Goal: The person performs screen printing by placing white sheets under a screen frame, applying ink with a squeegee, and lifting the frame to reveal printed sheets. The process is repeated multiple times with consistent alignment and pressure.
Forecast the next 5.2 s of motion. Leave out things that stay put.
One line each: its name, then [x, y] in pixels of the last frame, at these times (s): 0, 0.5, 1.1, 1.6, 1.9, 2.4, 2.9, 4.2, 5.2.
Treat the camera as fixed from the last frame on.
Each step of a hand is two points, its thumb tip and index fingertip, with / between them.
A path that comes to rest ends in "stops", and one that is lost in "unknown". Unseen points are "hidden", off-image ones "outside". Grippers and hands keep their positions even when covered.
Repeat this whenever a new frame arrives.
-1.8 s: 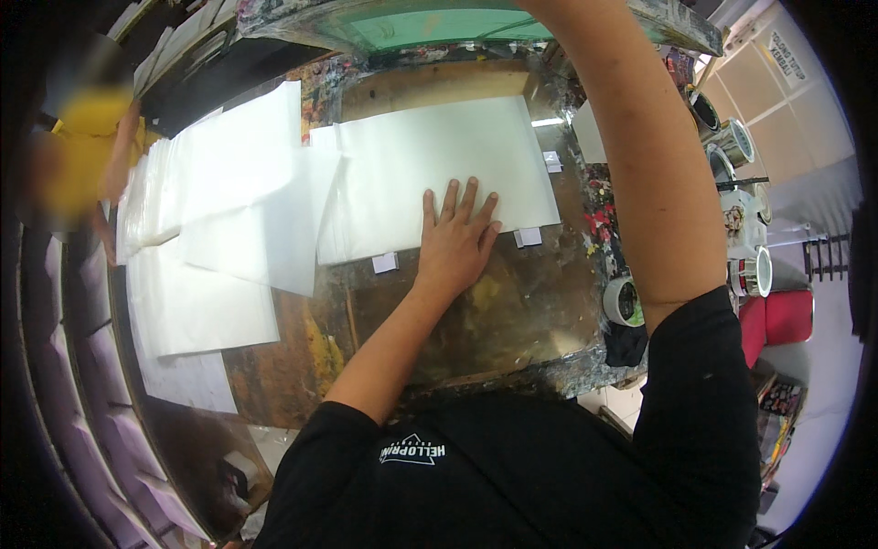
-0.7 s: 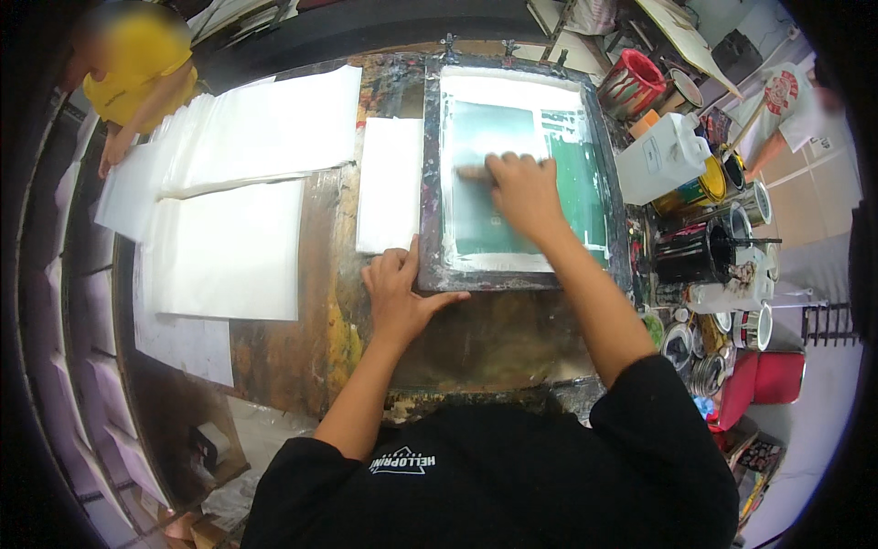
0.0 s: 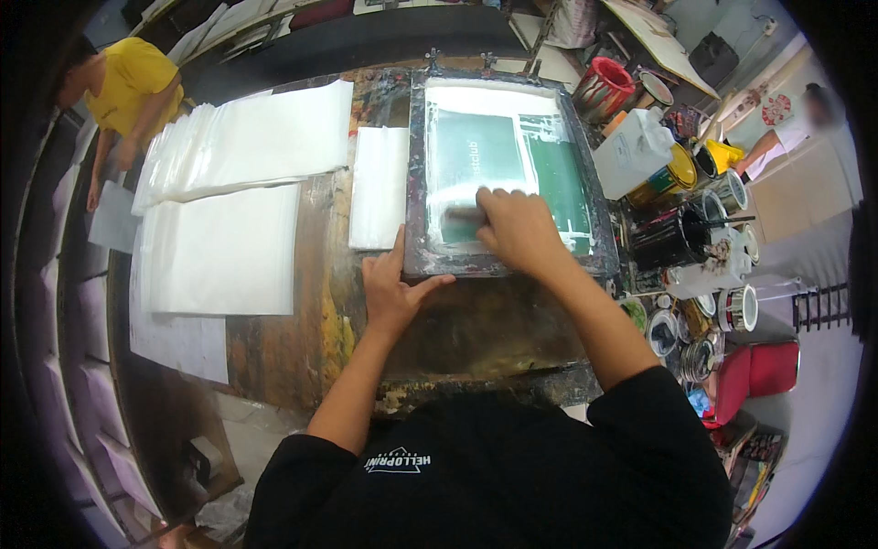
screen printing frame with green mesh: [502, 167] [520, 90] [524, 54] [535, 67] [540, 52] [535, 109] [501, 172] [521, 132] [534, 72]
small wooden squeegee: [476, 215] [491, 34] hidden hidden hidden [489, 49] [471, 248] [497, 126] hidden
white plastic sheet: [383, 188] [460, 188] [397, 183] [318, 204] [318, 204] [318, 204] [318, 204] hidden hidden
white plastic sheet: hidden hidden [520, 182] [471, 188] [478, 187] [483, 190] [483, 190] [483, 190] [359, 189]
left hand: [446, 281]/[400, 225] [452, 265]/[401, 214] [325, 217]/[296, 190] [497, 235]/[498, 208] [509, 244]/[510, 213] [469, 188]/[407, 138] [447, 290]/[403, 234] [474, 230]/[396, 155] [317, 193]/[286, 172]
right hand: [481, 228]/[491, 207] [452, 38]/[519, 58] outside/[526, 36] outside/[529, 29] outside/[536, 12] [457, 55]/[519, 60] [485, 260]/[479, 238] [468, 124]/[521, 121] outside/[514, 28]

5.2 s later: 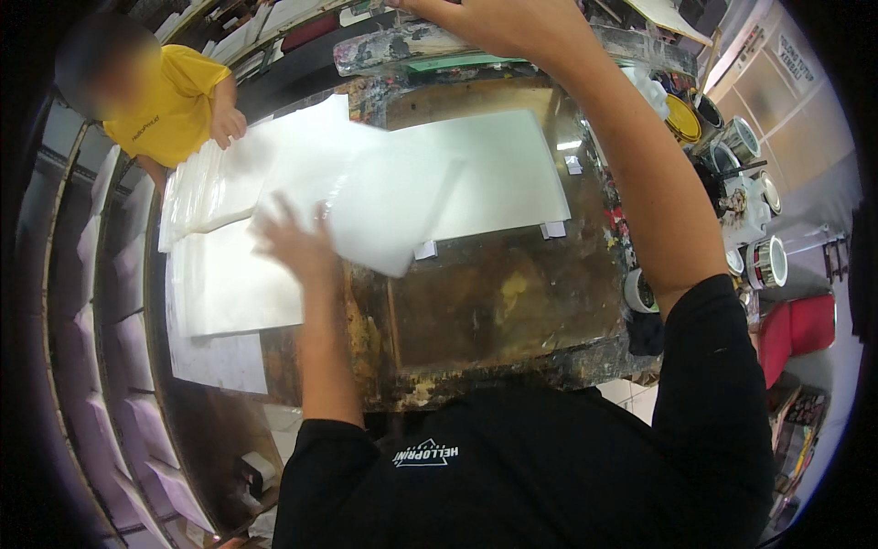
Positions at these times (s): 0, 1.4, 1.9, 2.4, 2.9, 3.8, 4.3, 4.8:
screen printing frame with green mesh: [501, 52] [503, 49] [505, 143] [497, 157] [497, 152] [483, 43] [486, 41] [501, 44]
small wooden squeegee: hidden hidden [479, 181] [473, 155] [472, 112] outside hidden hidden
white plastic sheet: [370, 192] [149, 232] [149, 232] hidden hidden hidden hidden hidden
white plastic sheet: [491, 173] [475, 178] [385, 188] [385, 188] [385, 188] [451, 174] [365, 185] [307, 200]
white plastic sheet: hidden hidden hidden hidden hidden hidden [488, 172] [464, 177]
left hand: [331, 202]/[299, 187] [548, 226]/[531, 188] [474, 242]/[415, 187] [475, 283]/[420, 230] [477, 278]/[415, 223] [489, 254]/[423, 212] [300, 213]/[273, 193] [527, 218]/[513, 184]
right hand: outside/[476, 14] outside/[488, 7] [502, 193]/[492, 164] [486, 168]/[479, 151] [477, 126]/[474, 110] outside outside/[483, 15] outside/[483, 12]

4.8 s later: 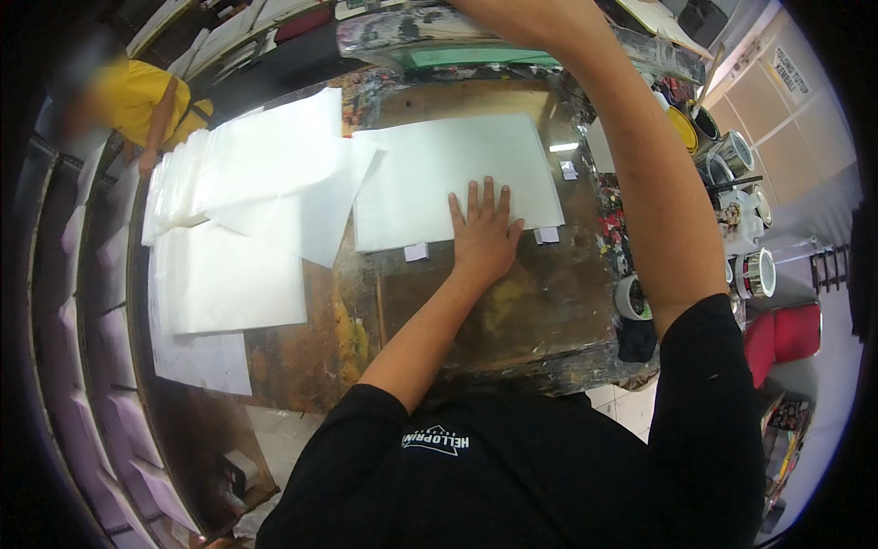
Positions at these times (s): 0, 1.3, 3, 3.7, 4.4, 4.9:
screen printing frame with green mesh: [508, 44] [509, 44] [494, 160] [483, 44] [517, 57] [501, 148]
small wooden squeegee: hidden hidden [482, 192] [441, 5] [464, 1] [481, 198]
white plastic sheet: [457, 178] [461, 179] [382, 193] [462, 178] [387, 167] [295, 197]
left hand: [517, 221]/[504, 186] [535, 221]/[534, 193] [462, 277]/[404, 221] [388, 229]/[375, 225] [300, 192]/[279, 187] [468, 255]/[405, 198]
right hand: outside/[490, 10] outside [487, 195]/[491, 171] outside/[510, 23] outside/[491, 19] [501, 208]/[495, 178]

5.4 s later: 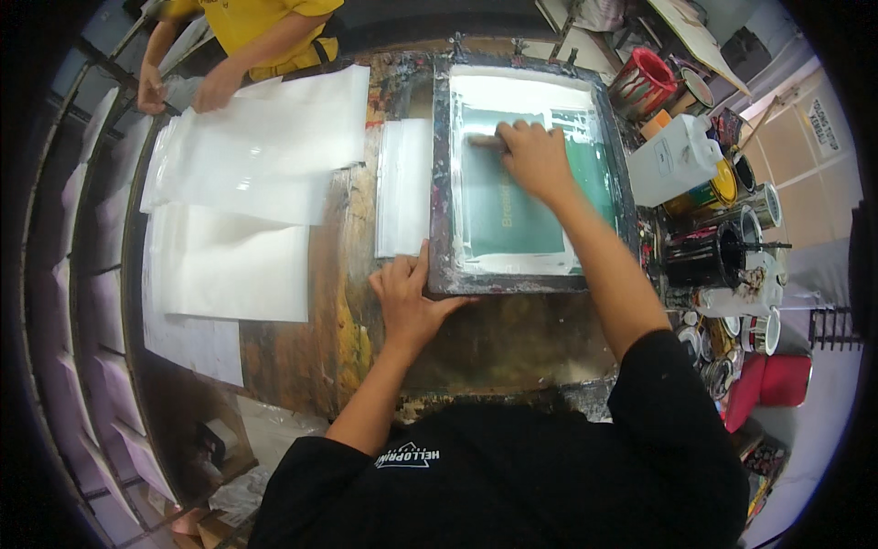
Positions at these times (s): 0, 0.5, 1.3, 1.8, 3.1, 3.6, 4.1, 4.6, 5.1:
screen printing frame with green mesh: [525, 172] [530, 170] [564, 67] [577, 67] [580, 69] [587, 79] [577, 79] [578, 72] [532, 170]
small wooden squeegee: [497, 143] [507, 155] hidden hidden hidden hidden hidden hidden [508, 251]
white plastic sheet: [407, 187] [407, 187] [490, 189] [482, 181] [374, 164] [374, 164] [374, 164] hidden hidden
white plastic sheet: hidden hidden hidden [443, 230] [501, 189] [494, 189] [489, 187] [490, 188] [407, 191]
left hand: [472, 302]/[426, 242] [475, 296]/[423, 232] [407, 230]/[387, 211] [373, 165]/[352, 132] [550, 241]/[551, 208] [557, 239]/[551, 200] [557, 241]/[547, 201] [556, 231]/[533, 183] [482, 294]/[423, 226]
right hand: [508, 157]/[502, 137] [516, 171]/[519, 151] outside/[599, 43] outside/[589, 37] outside outside outside/[581, 7] outside/[583, 25] [529, 264]/[522, 239]

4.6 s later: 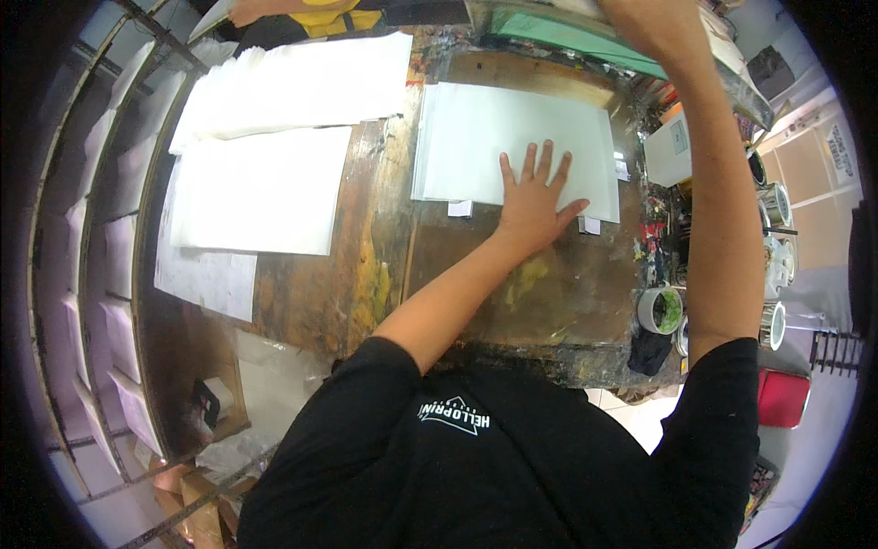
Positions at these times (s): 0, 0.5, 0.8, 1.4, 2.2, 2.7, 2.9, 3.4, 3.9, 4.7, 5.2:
screen printing frame with green mesh: [604, 38] [559, 135] [550, 138] [554, 131] [608, 32] [614, 46] [623, 51] [616, 35] [607, 32] [569, 130] [550, 139]
small wooden squeegee: hidden [531, 206] [529, 151] [534, 114] [560, 52] outside outside hidden hidden [546, 157] [527, 144]
white plastic sheet: [519, 148] [444, 133] [444, 133] [444, 133] [524, 150] [486, 113] [420, 105] [391, 105] [391, 105] hidden hidden
white plastic sheet: hidden hidden hidden hidden hidden [604, 173] [604, 173] [539, 144] [536, 150] [449, 127] [449, 127]
left hand: [577, 194]/[558, 147] [503, 245]/[452, 176] [499, 255]/[454, 188] [503, 250]/[454, 177] [431, 179]/[413, 149] [350, 117]/[332, 97] [438, 146]/[425, 123] [542, 209]/[543, 184] [572, 267]/[566, 200] [515, 212]/[468, 150] [492, 256]/[455, 192]
right hand: outside/[610, 5] [550, 221]/[545, 196] [540, 166]/[537, 145] [542, 128]/[544, 113] outside/[612, 10] outside/[608, 8] outside/[606, 11] outside outside [555, 173]/[566, 141] [538, 158]/[535, 138]

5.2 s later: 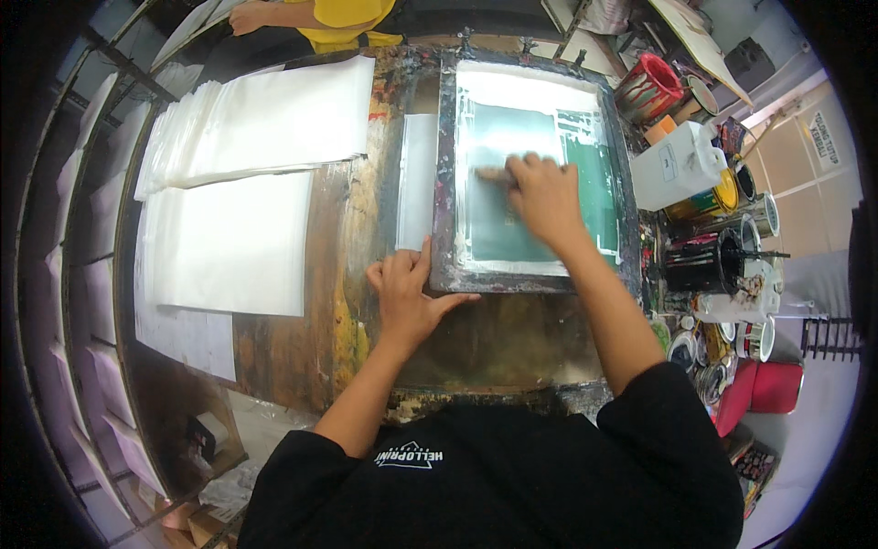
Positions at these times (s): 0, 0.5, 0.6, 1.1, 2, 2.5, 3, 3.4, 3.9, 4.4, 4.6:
screen printing frame with green mesh: [531, 172] [539, 168] [540, 165] [600, 145] [554, 40] [571, 60] [559, 61] [552, 61] [524, 54] stops
small wooden squeegee: [505, 176] [509, 109] [507, 149] [565, 108] outside hidden hidden hidden [599, 11] [588, 18] [586, 17]
white plastic sheet: [417, 181] [417, 181] [417, 181] [417, 181] [424, 135] [349, 130] [349, 130] [349, 130] hidden hidden hidden
left hand: [473, 302]/[430, 236] [472, 296]/[423, 229] [471, 292]/[424, 228] [497, 189]/[429, 120] [303, 129]/[302, 131] [185, 225]/[169, 213] [186, 234]/[178, 222] [187, 231]/[178, 226] [193, 231]/[180, 224] [193, 226]/[185, 221] [190, 226]/[177, 220]
right hand: [517, 191]/[514, 169] [516, 123]/[517, 110] [517, 164]/[519, 147] [534, 103]/[596, 108] outside/[622, 4] [612, 3]/[640, 3] [614, 3]/[635, 13] [606, 5]/[628, 20] [586, 7]/[629, 36] [565, 8]/[630, 53] [564, 4]/[629, 50]

